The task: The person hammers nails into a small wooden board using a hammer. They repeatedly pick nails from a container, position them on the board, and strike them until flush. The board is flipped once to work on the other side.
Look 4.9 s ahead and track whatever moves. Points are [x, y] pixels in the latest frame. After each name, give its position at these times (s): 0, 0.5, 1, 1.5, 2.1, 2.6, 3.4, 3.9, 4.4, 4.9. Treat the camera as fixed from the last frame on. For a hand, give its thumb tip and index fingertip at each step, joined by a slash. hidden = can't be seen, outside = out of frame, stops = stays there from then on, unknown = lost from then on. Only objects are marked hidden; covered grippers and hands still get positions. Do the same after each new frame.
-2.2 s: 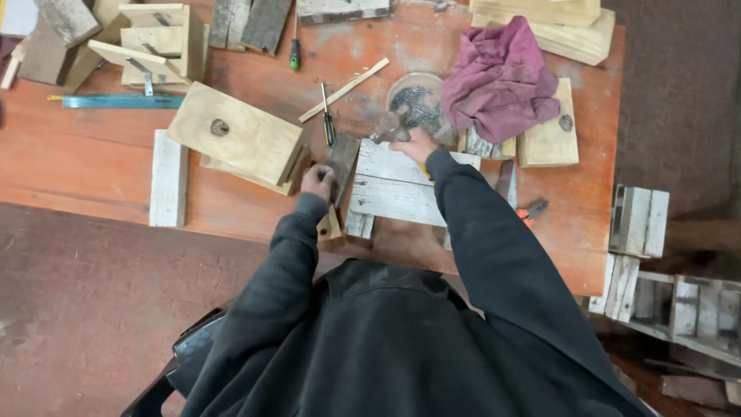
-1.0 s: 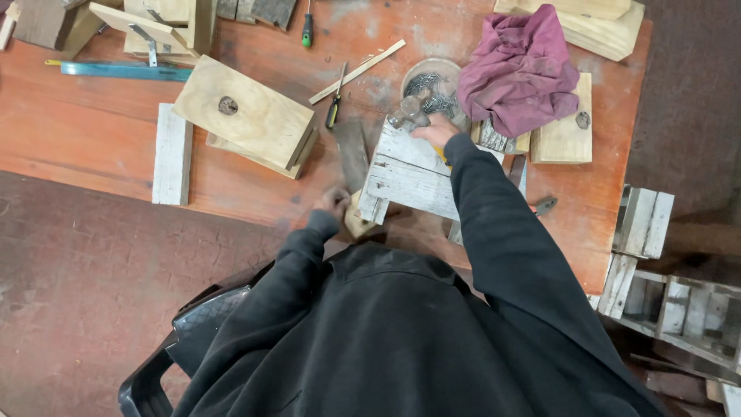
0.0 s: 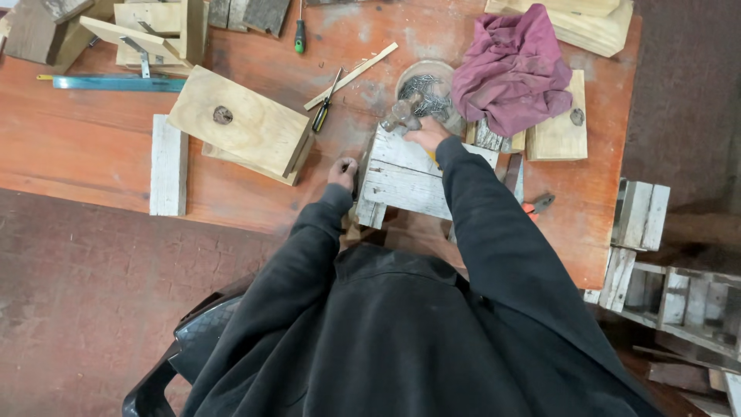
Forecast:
hammer with yellow handle: [412, 125] [410, 126] [407, 128] [411, 126] [418, 128] [447, 140] [547, 222] [556, 221] [549, 211] [533, 206]
white wooden board assembly: [421, 177] [421, 177] [421, 177] [421, 177] [421, 177] [435, 180] stops
left hand: [354, 155]/[354, 157] [346, 183]/[341, 187] [348, 171]/[346, 174] [349, 196]/[344, 194] [360, 182]/[359, 182] [399, 160]/[396, 159] [491, 201]/[487, 201] [497, 195]/[493, 195] [494, 196]/[492, 198] [491, 198]/[492, 196]
right hand: [403, 140]/[409, 141] [401, 139]/[407, 139] [398, 140]/[405, 140] [402, 139]/[407, 138] [408, 140]/[414, 138] [437, 150]/[440, 144] [534, 226]/[539, 231] [540, 227]/[545, 233] [544, 211]/[542, 212] [532, 209]/[529, 201]

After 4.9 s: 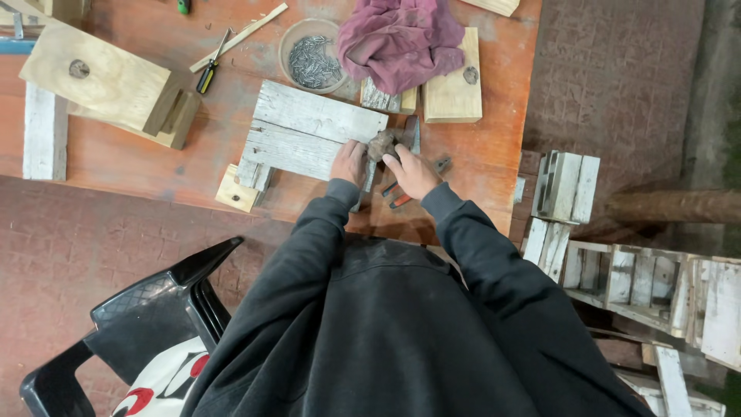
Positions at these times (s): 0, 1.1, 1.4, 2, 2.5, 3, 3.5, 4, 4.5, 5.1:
left hand: [369, 155]/[368, 151] [371, 153]/[367, 152] [367, 154]/[364, 152] [369, 155]/[366, 153] [371, 154]/[367, 156] [369, 154]/[363, 154] [366, 156]/[362, 155] [350, 144]/[349, 128] [346, 139]/[334, 111] [348, 138]/[335, 109]
right hand: [385, 156]/[395, 151] [388, 158]/[397, 151] [384, 161]/[395, 150] [382, 164]/[395, 153] [393, 156]/[402, 148] [381, 163]/[391, 150] [378, 162]/[390, 149] [396, 158]/[404, 150] [381, 168]/[377, 154] [368, 163]/[381, 144]

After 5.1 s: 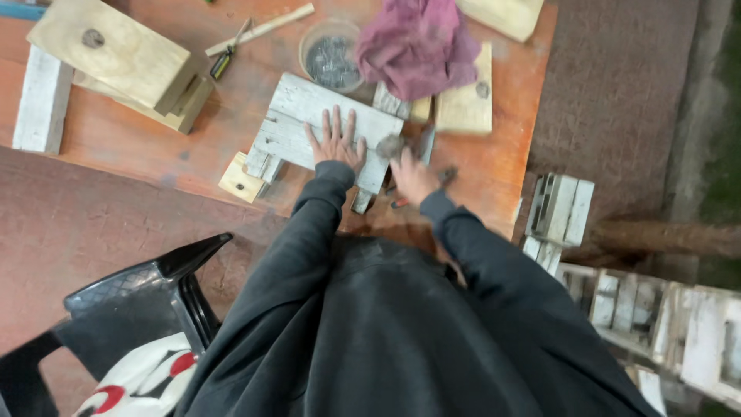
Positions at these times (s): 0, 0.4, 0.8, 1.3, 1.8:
hammer with yellow handle: [398, 159] [405, 156] [400, 157] [400, 164] [416, 164]
left hand: [363, 138]/[354, 109] [365, 146]/[356, 115] [366, 141]/[357, 112] [359, 159]/[351, 128] [374, 148]/[354, 112]
right hand: [382, 165]/[397, 148] [395, 166]/[411, 147] [397, 173]/[401, 173] [392, 173]/[409, 154] [408, 169]/[420, 168]

